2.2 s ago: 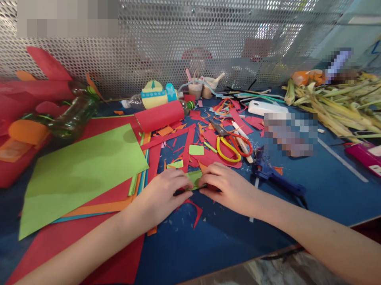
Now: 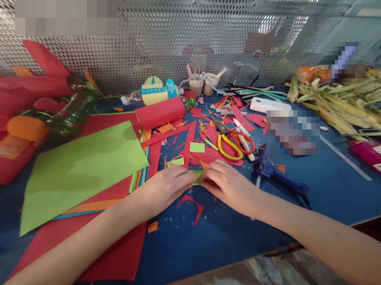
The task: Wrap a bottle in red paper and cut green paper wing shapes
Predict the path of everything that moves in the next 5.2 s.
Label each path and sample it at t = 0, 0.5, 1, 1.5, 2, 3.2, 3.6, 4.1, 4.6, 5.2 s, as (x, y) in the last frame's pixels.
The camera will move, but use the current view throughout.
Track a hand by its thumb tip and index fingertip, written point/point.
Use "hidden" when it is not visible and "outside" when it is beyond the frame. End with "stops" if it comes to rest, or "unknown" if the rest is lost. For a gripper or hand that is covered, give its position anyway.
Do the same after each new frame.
left hand: (191, 184)/(195, 186) (191, 183)/(194, 186) (191, 183)/(194, 185) (191, 183)/(195, 183) (191, 182)/(195, 182) (190, 180)/(195, 179) (193, 180)/(194, 180) (189, 180)/(195, 178) (192, 179)/(196, 176) (193, 176)/(197, 174)
right hand: (202, 182)/(203, 184) (202, 179)/(202, 183) (202, 180)/(202, 183) (202, 179)/(204, 183) (202, 179)/(203, 183) (203, 176)/(203, 180) stops

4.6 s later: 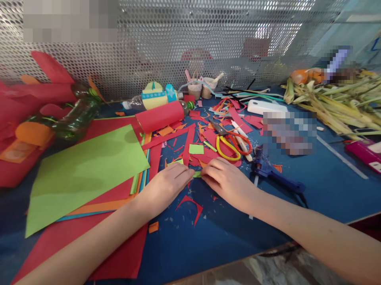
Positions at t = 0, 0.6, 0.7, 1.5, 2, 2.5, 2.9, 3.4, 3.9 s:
left hand: (191, 179)/(196, 177) (193, 177)/(196, 175) (192, 177)/(196, 176) (192, 177)/(194, 176) (184, 190)/(193, 185) (191, 173)/(189, 162) (194, 172)/(194, 170) (191, 166)/(190, 166) (196, 173)/(195, 178)
right hand: (203, 177)/(203, 180) (203, 175)/(202, 178) (203, 175)/(202, 178) (203, 174)/(202, 176) (199, 184)/(198, 180) (200, 174)/(199, 177) (199, 178)/(197, 178) (201, 179)/(195, 174) (205, 196)/(198, 187)

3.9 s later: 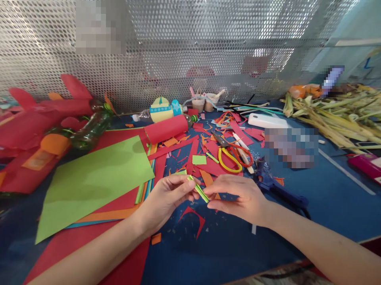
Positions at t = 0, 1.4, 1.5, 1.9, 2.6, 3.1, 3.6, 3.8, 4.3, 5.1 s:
green paper piece rolled into a tube: (199, 191) (199, 186) (199, 186) (199, 187) (203, 188) (203, 190) (206, 194) (203, 193) stops
blue hot glue gun: (274, 186) (274, 186) (274, 186) (274, 186) (267, 178) (309, 211) (256, 239) (246, 234) (243, 233) (246, 238)
left hand: (200, 184)/(199, 189) (204, 190)/(199, 187) (203, 191)/(199, 187) (201, 189)/(199, 188) (201, 188)/(200, 187) (204, 189)/(202, 191) (207, 194)/(206, 192) (208, 197)/(207, 193) (209, 198)/(208, 195) (209, 197)/(208, 199)
right hand: (208, 207)/(202, 197) (202, 202)/(203, 191) (202, 202)/(202, 192) (202, 200)/(205, 190) (271, 187)/(276, 172) (333, 228)/(273, 213) (241, 256)/(234, 238) (233, 253)/(230, 235) (231, 248)/(229, 242) (234, 254)/(231, 245)

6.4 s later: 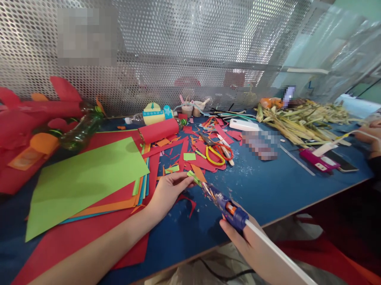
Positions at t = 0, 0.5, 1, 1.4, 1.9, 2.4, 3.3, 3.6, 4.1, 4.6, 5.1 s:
green paper piece rolled into a tube: (195, 178) (193, 176) (195, 178) (194, 176) (192, 175) (187, 171) (192, 174) (194, 177) (191, 180) (195, 180) (198, 187)
blue hot glue gun: (230, 211) (225, 207) (231, 211) (256, 199) (247, 162) (251, 165) stops
left hand: (195, 179)/(195, 181) (196, 179)/(195, 181) (195, 177)/(195, 179) (195, 176)/(194, 177) (194, 175)/(191, 176) (187, 171)/(187, 172) (189, 177)/(188, 173) (190, 181)/(193, 177) (189, 185)/(190, 182) (190, 184)/(194, 182) (189, 194)/(197, 190)
right hand: (224, 222)/(218, 215) (220, 214)/(218, 216) (227, 219)/(225, 221) (245, 204)/(245, 205) (251, 171)/(248, 159) (187, 189)/(192, 171) (198, 176)/(200, 176) (201, 181)/(202, 178) (200, 181)/(199, 179) (201, 182)/(201, 180) (202, 190)/(200, 191)

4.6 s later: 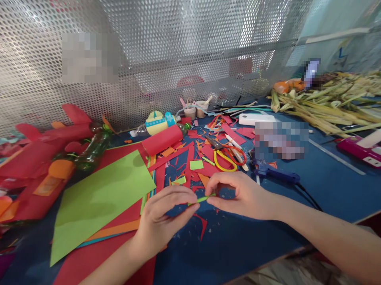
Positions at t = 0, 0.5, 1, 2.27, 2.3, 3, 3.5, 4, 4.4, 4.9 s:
green paper piece rolled into a tube: (200, 200) (204, 211) (202, 206) (198, 196) (198, 195) (204, 188) (197, 188) (204, 188) (204, 187) (203, 167)
left hand: (196, 205)/(198, 204) (194, 220)/(202, 216) (187, 224)/(199, 216) (192, 201)/(194, 198) (191, 200)/(193, 197) (193, 192)/(196, 193) (186, 191)/(187, 188) (195, 194)/(193, 191) (194, 195)/(195, 191) (189, 186)/(186, 180)
right hand: (208, 203)/(208, 199) (208, 215)/(206, 217) (213, 207)/(211, 206) (207, 197)/(206, 199) (207, 196)/(207, 197) (204, 192)/(201, 191) (206, 190)/(208, 190) (202, 196)/(202, 187) (207, 192)/(201, 190) (209, 168)/(206, 168)

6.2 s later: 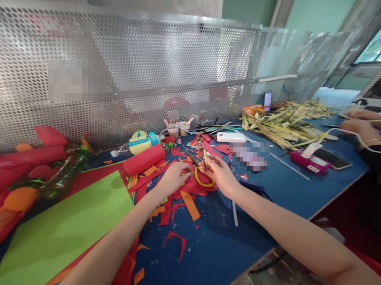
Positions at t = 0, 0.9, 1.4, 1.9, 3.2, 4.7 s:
green paper piece rolled into a tube: (205, 157) (192, 173) (192, 174) (197, 168) (191, 171) (191, 179)
thin green paper tube: hidden (190, 176) (190, 177) (191, 176) (191, 178) (186, 187)
left hand: (193, 174)/(192, 174) (192, 172)/(190, 167) (193, 172)/(190, 169) (192, 173)/(189, 170) (188, 179)/(187, 176) (125, 197)/(125, 185)
right hand: (205, 157)/(206, 159) (191, 176)/(194, 177) (192, 175)/(194, 177) (195, 171)/(200, 173) (192, 179)/(191, 178) (188, 185)/(187, 184)

